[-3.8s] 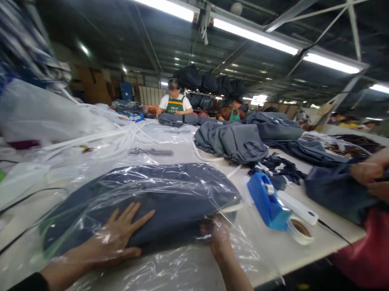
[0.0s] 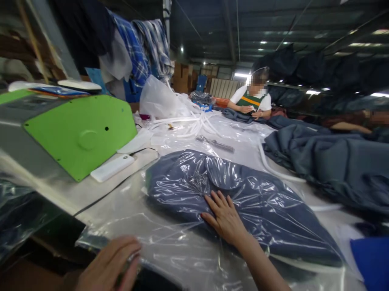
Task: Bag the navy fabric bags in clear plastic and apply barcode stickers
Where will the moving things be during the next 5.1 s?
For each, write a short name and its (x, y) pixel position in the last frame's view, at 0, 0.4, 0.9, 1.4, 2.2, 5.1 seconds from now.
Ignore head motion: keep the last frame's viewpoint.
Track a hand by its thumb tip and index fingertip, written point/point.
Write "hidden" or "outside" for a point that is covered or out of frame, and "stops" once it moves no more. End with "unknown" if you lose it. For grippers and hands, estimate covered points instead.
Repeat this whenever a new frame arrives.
clear plastic bag: (216, 222) (204, 211) (196, 207) (199, 204) stops
left hand: (135, 258)/(143, 239) (224, 220)/(227, 199) (223, 230)/(234, 213) (224, 232)/(233, 215) (217, 236)/(232, 218) unknown
right hand: (203, 215)/(206, 197) (222, 222)/(216, 202) outside (323, 230)/(318, 212) (274, 261)/(270, 240) unknown

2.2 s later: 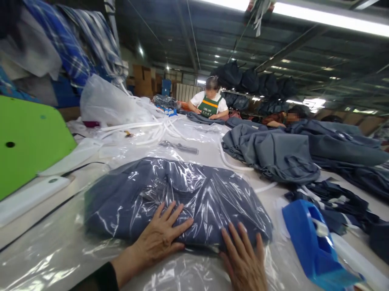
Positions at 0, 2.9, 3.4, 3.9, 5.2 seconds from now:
white sticker backing sheet: hidden hidden (191, 169) (188, 173) (188, 178)
barcode sticker: hidden hidden (197, 160) (194, 165) (195, 171)

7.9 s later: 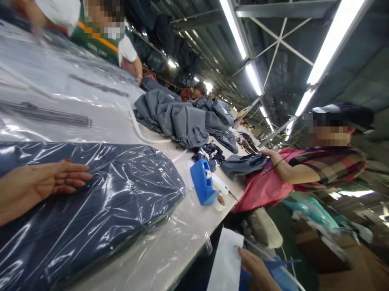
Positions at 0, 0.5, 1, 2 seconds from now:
barcode sticker: hidden (201, 232) (100, 180) (81, 176)
left hand: (74, 163)/(86, 171) (75, 167)/(87, 172) (70, 170)/(82, 178) (79, 176)/(77, 180)
right hand: (240, 243)/(233, 247) (208, 236)/(210, 228) (100, 182)/(114, 175) (85, 167)/(83, 168)

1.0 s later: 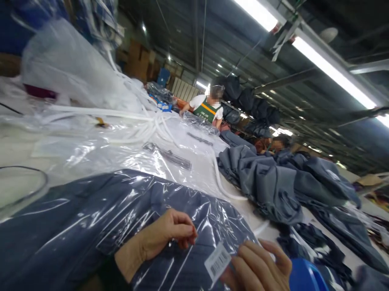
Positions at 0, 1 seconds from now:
barcode sticker: (218, 262) (192, 230)
left hand: (197, 231)/(196, 238) (192, 230)/(188, 233)
right hand: (218, 266)/(229, 263) (197, 223)/(194, 222)

